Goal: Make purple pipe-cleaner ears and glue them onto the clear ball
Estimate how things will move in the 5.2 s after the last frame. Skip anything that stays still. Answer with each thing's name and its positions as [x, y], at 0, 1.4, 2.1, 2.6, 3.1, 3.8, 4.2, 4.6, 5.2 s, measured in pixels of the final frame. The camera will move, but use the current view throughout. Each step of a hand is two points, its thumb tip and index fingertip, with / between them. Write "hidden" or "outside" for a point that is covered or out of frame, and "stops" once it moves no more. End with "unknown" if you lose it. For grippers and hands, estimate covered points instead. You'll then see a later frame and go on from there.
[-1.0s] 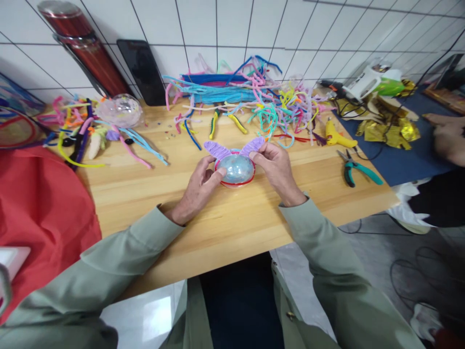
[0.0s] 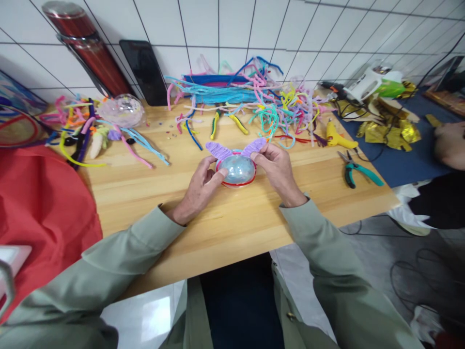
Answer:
clear ball with red and blue pipe-cleaner wrap: [237, 170] [230, 150] stops
purple pipe-cleaner ear: [254, 146] [241, 164] [220, 138] [180, 45] [166, 44] [165, 37] [164, 32] [161, 31] [169, 39]
yellow hot glue gun: [337, 137] [337, 137] [349, 121] [341, 45] [296, 57] [297, 52] [297, 51] [294, 55] [294, 54]
left hand: [226, 171]/[222, 164] [250, 166]/[236, 174] [226, 134]/[218, 150] [190, 11]/[187, 74] [179, 30]/[177, 67] [175, 0]/[181, 75] outside/[184, 74] outside/[186, 73] [177, 0]/[189, 75]
right hand: [247, 153]/[258, 161] [323, 142]/[319, 138] [352, 130]/[346, 123] [300, 88]/[293, 81] [278, 99]/[262, 105] [282, 95]/[266, 111] [281, 93]/[268, 114] [280, 96]/[267, 116] [279, 95]/[266, 117]

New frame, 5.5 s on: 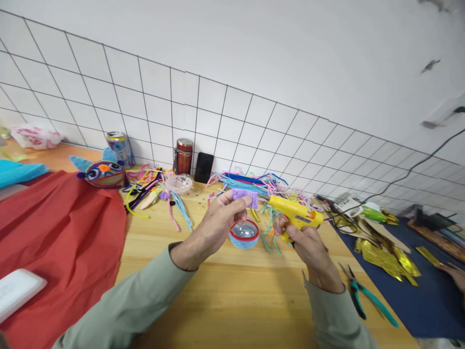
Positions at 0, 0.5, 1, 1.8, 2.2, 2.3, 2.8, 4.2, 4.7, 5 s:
yellow hot glue gun: [296, 212] [297, 212] [312, 210] [298, 216] [296, 216] [296, 216] [295, 217] [295, 217] [294, 217] [313, 218]
left hand: [257, 197]/[247, 206] [257, 197]/[245, 207] [254, 196]/[245, 205] [254, 191]/[239, 202] stops
right hand: [288, 224]/[279, 227] [290, 225]/[281, 226] [303, 225]/[291, 225] [290, 230]/[280, 230] [288, 231]/[279, 230] [287, 231]/[279, 230] [287, 230]/[279, 232] [286, 230]/[279, 233] [285, 230]/[278, 233] [303, 230]/[291, 231]

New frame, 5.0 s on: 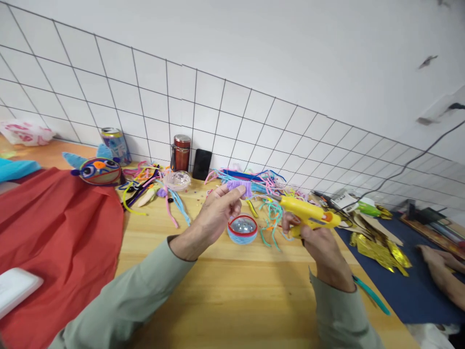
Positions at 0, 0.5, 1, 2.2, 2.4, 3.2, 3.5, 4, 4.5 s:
clear ball with red and blue pipe-cleaner wrap: [243, 229] [243, 229] [243, 229] [243, 229] [243, 229] [246, 247] stops
purple pipe-cleaner ear: [240, 187] [248, 196] [247, 198] [287, 229] [290, 223] [267, 230] [266, 233] [263, 235] [262, 236]
yellow hot glue gun: [310, 212] [350, 212] [329, 234] [332, 239] stops
left hand: [251, 185]/[239, 195] [257, 198]/[246, 206] [256, 202]/[249, 204] [248, 210]/[244, 209] [244, 215]/[232, 200] [244, 248]/[238, 238] [253, 259]/[234, 226] [250, 255]/[240, 234] [251, 258]/[242, 237]
right hand: [301, 224]/[289, 226] [343, 223]/[341, 220] [338, 244]/[334, 235] [284, 228]/[284, 230] [289, 222]/[290, 227] [264, 229]/[266, 229] [264, 232]/[265, 233] [261, 237]/[265, 237] [259, 238]/[264, 237]

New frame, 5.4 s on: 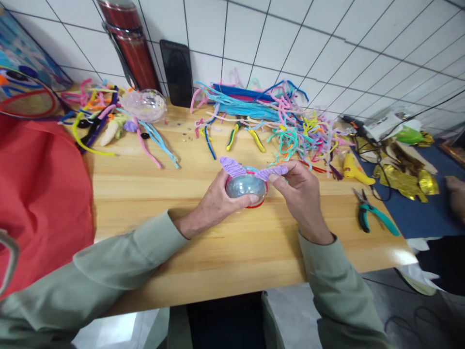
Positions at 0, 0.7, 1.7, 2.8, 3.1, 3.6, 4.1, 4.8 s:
clear ball with red and blue pipe-cleaner wrap: [246, 188] [247, 189] [246, 188] [249, 194] [254, 191] [261, 190] [266, 196] [264, 197]
purple pipe-cleaner ear: [272, 172] [272, 172] [271, 172] [279, 208] [280, 205] [273, 198] [270, 197] [271, 195]
left hand: [258, 197]/[243, 173] [258, 198]/[243, 173] [258, 197]/[244, 172] [257, 213]/[249, 186] [260, 223]/[255, 186] [258, 207]/[259, 201] [260, 199]/[249, 198] [255, 198]/[248, 198]
right hand: [267, 175]/[273, 175] [268, 176]/[273, 175] [265, 175]/[272, 176] [273, 205]/[271, 203] [271, 204]/[271, 201] [268, 199]/[268, 197] [270, 199]/[263, 193] [268, 198]/[268, 181]

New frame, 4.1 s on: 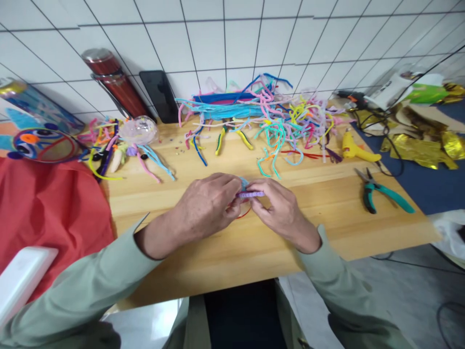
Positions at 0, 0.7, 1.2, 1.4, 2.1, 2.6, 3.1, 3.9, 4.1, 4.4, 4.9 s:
clear ball with red and blue pipe-cleaner wrap: [244, 195] [242, 196] [241, 196] [241, 196] [236, 195] stops
purple pipe-cleaner ear: [251, 195] [250, 192] [250, 195] [250, 198] [250, 207] [250, 211] [250, 212] [251, 212] [252, 212] [252, 212] [252, 204]
left hand: [242, 198]/[233, 198] [239, 198]/[233, 198] [239, 198]/[233, 202] [238, 199]/[233, 204] [232, 207]/[237, 206] [232, 207]/[237, 208] [233, 208]/[238, 205] [234, 207]/[237, 207] [234, 207]/[236, 207] [233, 208]/[237, 208] [237, 212]/[239, 197]
right hand: [254, 196]/[242, 192] [251, 195]/[243, 181] [251, 197]/[240, 190] [253, 196]/[241, 197] [252, 205]/[242, 204] [249, 206]/[243, 207] [251, 208]/[244, 204] [253, 208]/[243, 207] [254, 209]/[243, 207] [254, 209]/[243, 207] [253, 204]/[244, 203]

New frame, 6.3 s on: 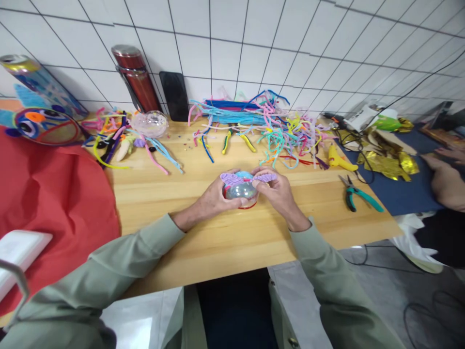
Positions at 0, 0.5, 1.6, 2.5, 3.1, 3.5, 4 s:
clear ball with red and blue pipe-cleaner wrap: [242, 191] [238, 181] [228, 173] [230, 174] stops
purple pipe-cleaner ear: [264, 177] [248, 158] [242, 151] [244, 155] [247, 160] [242, 155] [247, 158]
left hand: [248, 202]/[240, 172] [238, 179]/[234, 169] [219, 167]/[223, 161] [211, 165]/[211, 160] [233, 182]/[228, 166] [229, 178]/[222, 169] [236, 186]/[226, 168]
right hand: [251, 182]/[253, 181] [271, 165]/[268, 173] [235, 183]/[234, 162] [235, 184]/[236, 162] [256, 156]/[253, 156] [247, 172]/[244, 157] [244, 169]/[243, 163]

